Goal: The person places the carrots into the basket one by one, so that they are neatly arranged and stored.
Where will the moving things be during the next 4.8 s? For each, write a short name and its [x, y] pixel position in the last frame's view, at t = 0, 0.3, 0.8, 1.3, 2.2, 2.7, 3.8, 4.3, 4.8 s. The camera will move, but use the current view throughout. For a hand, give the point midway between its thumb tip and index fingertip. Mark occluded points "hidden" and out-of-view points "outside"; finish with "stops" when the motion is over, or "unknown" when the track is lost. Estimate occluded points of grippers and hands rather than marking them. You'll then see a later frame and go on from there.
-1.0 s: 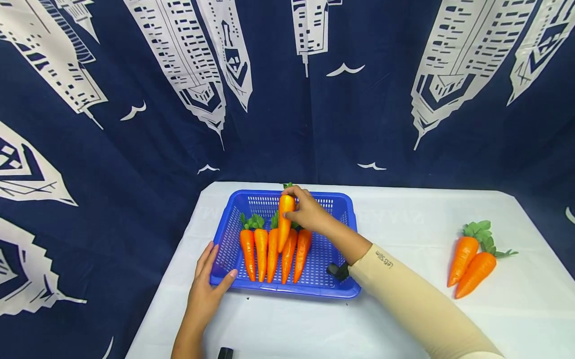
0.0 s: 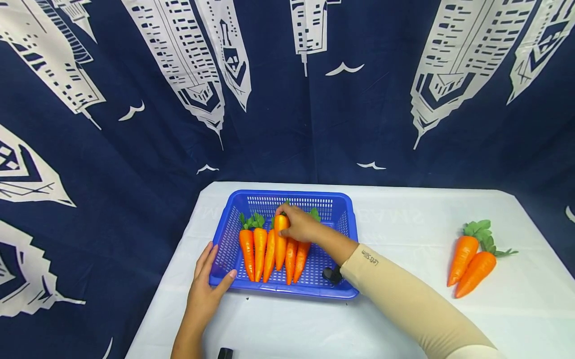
yellow-orange toy carrot: [280, 240] [284, 245] [287, 253] stops
right hand: [284, 224] [286, 229] [289, 238] [290, 240] [295, 205] [317, 189] [399, 205] [440, 226] [480, 240]

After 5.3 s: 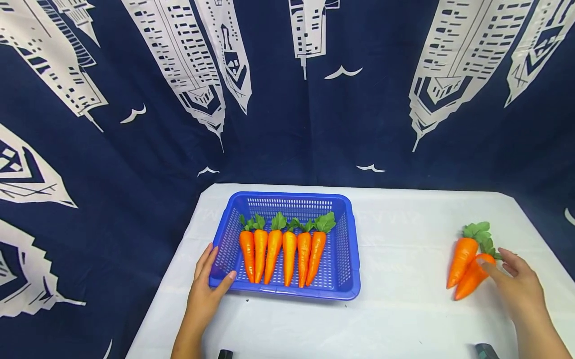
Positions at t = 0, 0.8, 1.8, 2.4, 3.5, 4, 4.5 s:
orange toy carrot: [474, 275] [472, 275] [456, 261] [435, 247] [387, 231] [357, 226] [326, 226]
right hand: [500, 253] [488, 258] [472, 237] [444, 220] [393, 205] [363, 200] [331, 202]

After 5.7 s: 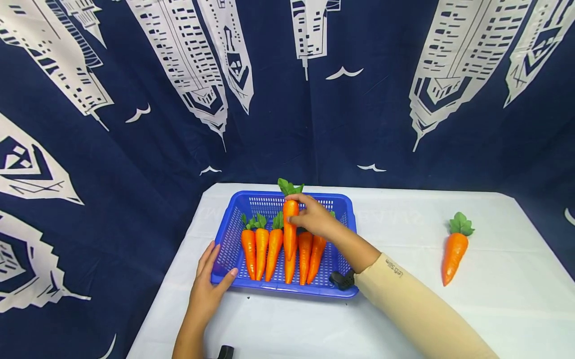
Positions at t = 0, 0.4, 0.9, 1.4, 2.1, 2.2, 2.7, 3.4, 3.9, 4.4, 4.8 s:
orange toy carrot: [290, 227] [285, 235] [284, 244] [282, 250] stops
right hand: [292, 209] [289, 219] [287, 230] [285, 236] [288, 217] [289, 213] [293, 201] [312, 188] [337, 184] [369, 187] [393, 190]

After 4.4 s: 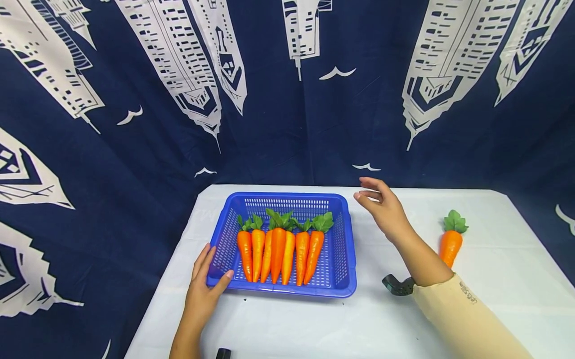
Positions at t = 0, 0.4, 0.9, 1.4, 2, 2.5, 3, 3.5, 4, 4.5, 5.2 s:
orange toy carrot: [449, 249] [449, 249] [449, 249] [449, 249] [449, 249] [449, 257] [446, 256] [446, 252] [439, 246] [429, 241] [406, 233]
right hand: [363, 186] [387, 189] [409, 200] [436, 213] [461, 223] [459, 233] [457, 236] [458, 233] [448, 224] [436, 215] [415, 205]

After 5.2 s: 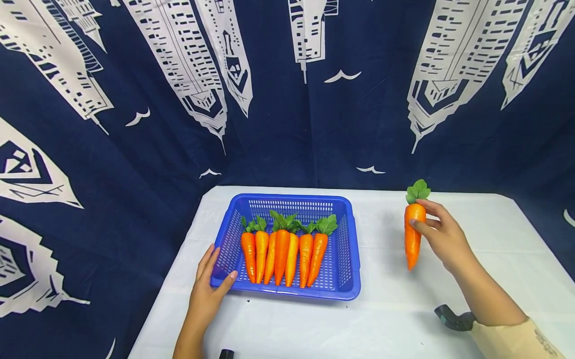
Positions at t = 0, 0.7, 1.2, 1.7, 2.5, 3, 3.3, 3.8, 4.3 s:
orange toy carrot: [413, 233] [392, 223] [371, 216] [354, 209] [328, 205] [309, 212] [303, 223] [297, 243] [296, 254]
right hand: [420, 208] [397, 198] [376, 191] [359, 185] [334, 183] [317, 195] [307, 204] [299, 229] [299, 235]

